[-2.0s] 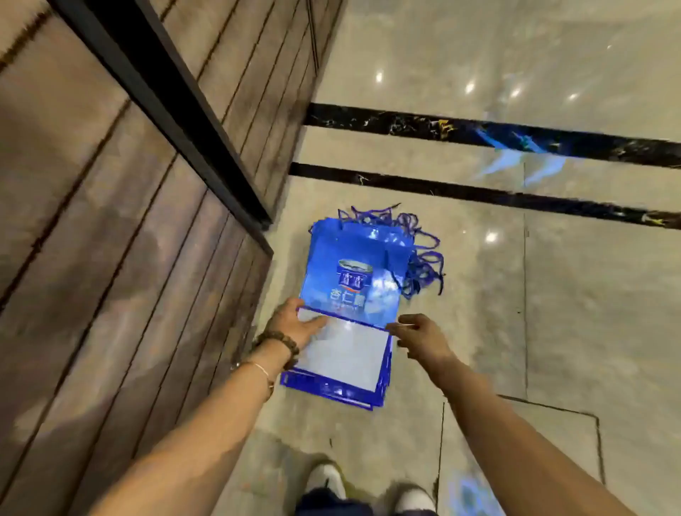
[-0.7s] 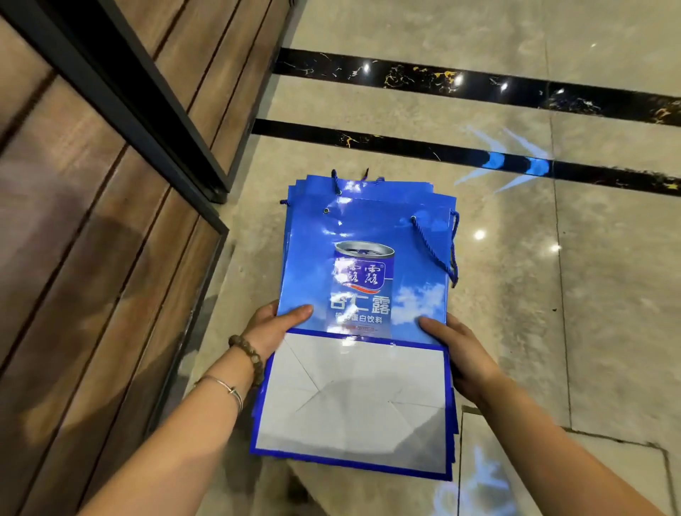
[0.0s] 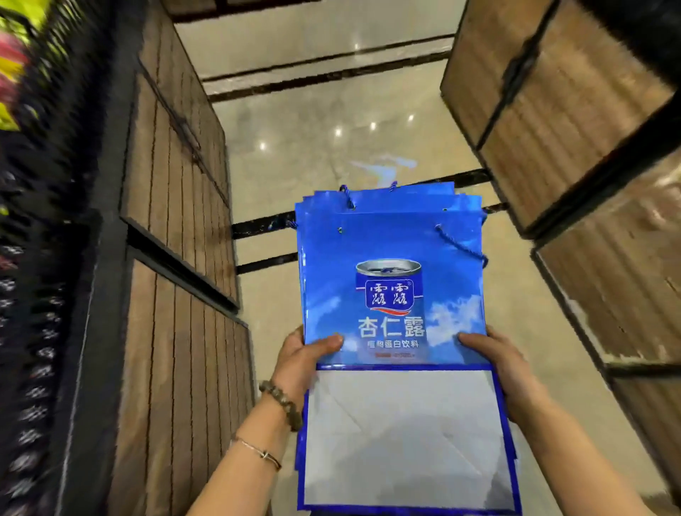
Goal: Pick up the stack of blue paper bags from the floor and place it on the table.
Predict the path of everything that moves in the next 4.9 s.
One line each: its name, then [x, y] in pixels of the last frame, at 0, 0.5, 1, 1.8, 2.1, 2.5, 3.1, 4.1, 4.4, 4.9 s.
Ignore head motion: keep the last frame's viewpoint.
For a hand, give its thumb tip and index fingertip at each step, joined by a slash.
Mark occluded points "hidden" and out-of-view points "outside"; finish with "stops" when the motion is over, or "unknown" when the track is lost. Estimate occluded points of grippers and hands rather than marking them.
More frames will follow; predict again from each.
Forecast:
stack of blue paper bags: [396, 346] outside hidden hidden hidden hidden hidden hidden hidden hidden
blue paper bag: [396, 346] outside hidden hidden hidden hidden hidden hidden hidden hidden
blue handle string: [468, 250] outside hidden hidden hidden hidden hidden hidden hidden hidden
left hand: [341, 342]/[339, 329] outside unknown
right hand: [454, 341]/[448, 329] outside unknown

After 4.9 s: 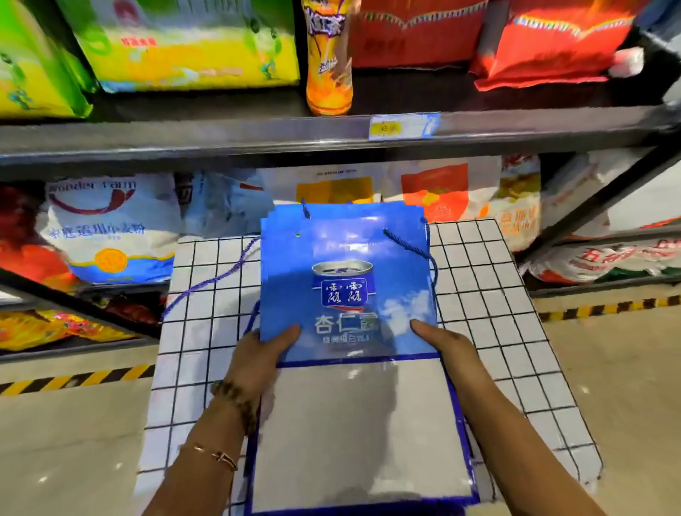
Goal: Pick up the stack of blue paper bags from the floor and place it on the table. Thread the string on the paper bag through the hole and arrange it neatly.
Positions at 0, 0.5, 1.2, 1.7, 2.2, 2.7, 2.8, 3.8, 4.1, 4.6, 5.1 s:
stack of blue paper bags: [353, 349] [351, 325] [347, 374] [331, 378] [353, 390] [336, 336] [335, 336] [294, 379] [326, 511] stops
blue paper bag: [353, 349] [350, 328] [347, 352] [334, 364] [348, 378] [322, 307] [320, 306] [285, 338] [284, 455] stops
blue handle string: [417, 252] [409, 249] [425, 298] [458, 347] [456, 412] [369, 361] [368, 357] [176, 404] [214, 490] [176, 501] outside
left hand: [301, 326]/[297, 328] [304, 329]/[296, 317] [296, 345]/[273, 320] [357, 456]/[353, 416] [293, 438]/[300, 403] [244, 377]/[250, 344] [249, 380]/[258, 343] [170, 322]/[199, 284] [216, 507]/[224, 454] [201, 490]/[217, 449] [254, 515]/[285, 434]
right hand: [411, 323]/[400, 329] [395, 338]/[391, 334] [405, 344]/[399, 333] [378, 373]/[373, 363] [332, 465]/[328, 441] [389, 253]/[396, 233] [377, 261]/[388, 255] [351, 382]/[380, 386] [335, 443]/[345, 430] [280, 456]/[292, 466] outside

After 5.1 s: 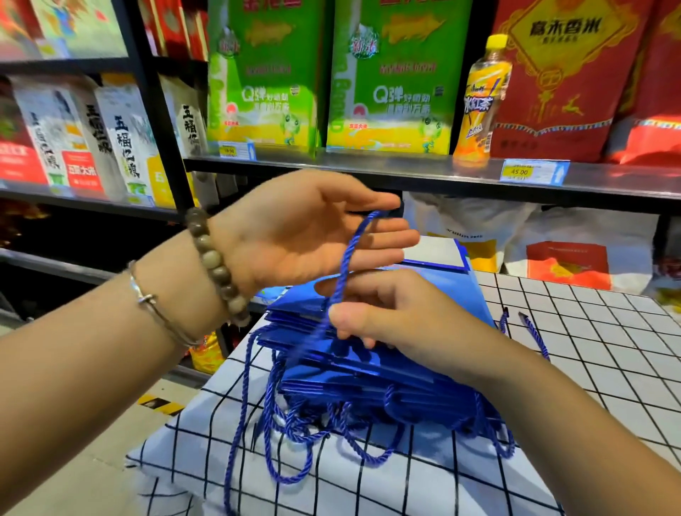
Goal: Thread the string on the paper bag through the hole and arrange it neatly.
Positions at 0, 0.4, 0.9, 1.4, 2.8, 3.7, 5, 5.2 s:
blue paper bag: [410, 271] [410, 271] [410, 271] [410, 271] [419, 288] [408, 281] [403, 285] [400, 281]
blue handle string: [349, 255] [450, 247] [475, 250] [494, 271] [467, 271] [467, 282] [458, 301] [470, 293]
left hand: [388, 209]/[416, 213] [409, 214]/[417, 205] [447, 309]/[448, 263] [472, 347]/[454, 302] [436, 329]/[443, 326] [456, 307]/[434, 308] [461, 345]/[443, 310] [450, 323]/[439, 318]
right hand: [314, 319]/[320, 333] [440, 315]/[433, 298] [465, 280]/[458, 264] [479, 296]/[486, 314] [460, 321]/[458, 307] [457, 304]/[470, 330] [456, 287]/[464, 307] [482, 288]/[488, 305]

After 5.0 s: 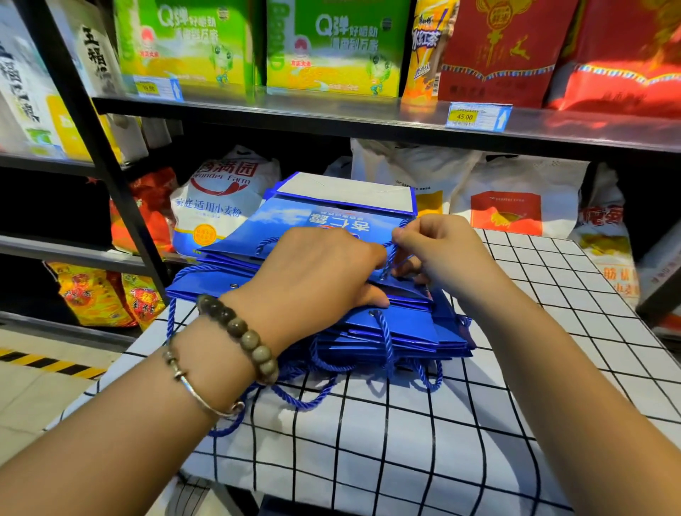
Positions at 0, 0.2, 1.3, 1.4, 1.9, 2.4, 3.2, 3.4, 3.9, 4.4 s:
blue paper bag: [330, 226] [327, 222] [333, 104] [313, 70] [323, 227] [338, 237] [366, 227] [344, 238] stops
blue handle string: [394, 245] [405, 236] hidden hidden hidden hidden hidden hidden hidden hidden
blue handle string: hidden hidden hidden hidden hidden [440, 280] [511, 232] [463, 134] [357, 162] [326, 188]
left hand: [394, 287]/[378, 254] [383, 266]/[374, 262] [300, 23]/[291, 78] [250, 4]/[256, 39] [253, 292]/[249, 293] [310, 262]/[311, 258] [403, 196]/[400, 199] [403, 185]/[395, 194] [358, 223]/[364, 233] [329, 234]/[329, 238]
right hand: [392, 231]/[398, 250] [416, 231]/[421, 247] [286, 248]/[344, 144] [327, 220]/[359, 109] [420, 259]/[364, 217] [423, 305]/[433, 276] [503, 236]/[467, 204] [461, 154]/[457, 120] [353, 140]/[350, 118] [333, 169]/[326, 158]

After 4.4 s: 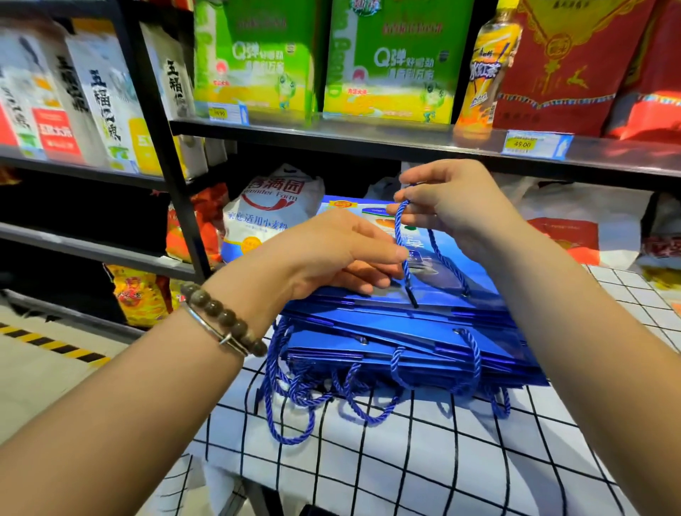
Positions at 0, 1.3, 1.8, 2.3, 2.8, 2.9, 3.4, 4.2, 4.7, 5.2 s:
blue paper bag: [410, 261] [410, 261] [393, 252] [396, 246] [411, 244] [411, 244] [413, 250] [402, 253] [407, 256] [426, 246]
blue handle string: [402, 213] [354, 213] [367, 229] [361, 216] [378, 230] [379, 230] [384, 237] [375, 236] [402, 252] [435, 243]
left hand: [407, 257]/[406, 261] [332, 252]/[339, 245] [349, 264]/[351, 261] [355, 265]/[358, 239] [367, 256]/[373, 233] [372, 256]/[375, 236] [387, 257]/[380, 256] [377, 256]/[371, 269] [347, 237]/[327, 261] [362, 238]/[314, 262]
right hand: [405, 194]/[401, 184] [383, 295]/[349, 285] [379, 292]/[347, 282] [395, 257]/[377, 255] [353, 270]/[368, 269] [362, 269]/[367, 269] [372, 274]/[376, 284] [371, 296]/[390, 308] [482, 241]/[491, 253] [513, 257]/[523, 279]

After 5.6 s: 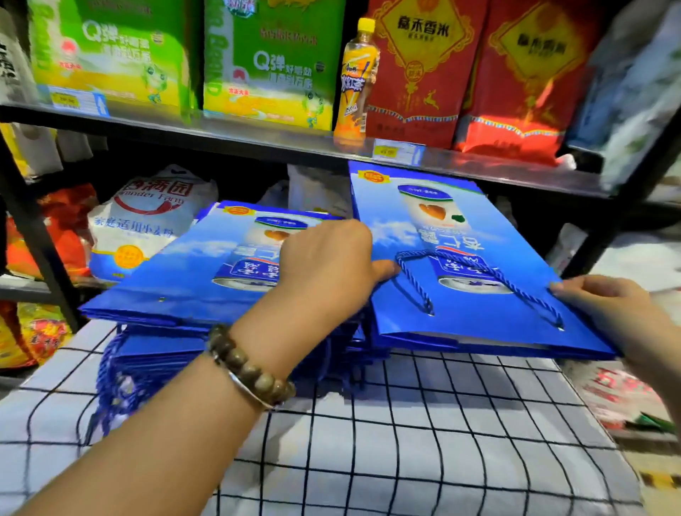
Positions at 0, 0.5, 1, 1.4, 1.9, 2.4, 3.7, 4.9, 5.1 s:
blue paper bag: [452, 261] [471, 334] [462, 326] stops
blue handle string: [463, 261] [487, 345] [496, 350] stops
blue handle string: hidden [324, 341] [324, 341] [324, 341] [324, 341] [324, 341] [318, 336] [325, 238] [314, 239]
left hand: [402, 258]/[351, 262] [408, 334]/[401, 323] [484, 369]/[458, 326] [482, 361]/[456, 325] [471, 340]/[451, 305] [513, 376]/[503, 349] [322, 362]/[289, 376] [315, 218]/[299, 239] [298, 220]/[285, 239]
right hand: [541, 285]/[546, 306] [545, 363]/[568, 382] [477, 348]/[480, 316] [473, 348]/[475, 321] [462, 324]/[463, 299] [445, 287]/[436, 272] [321, 320]/[317, 316] [288, 332]/[312, 320] [279, 328]/[293, 315]

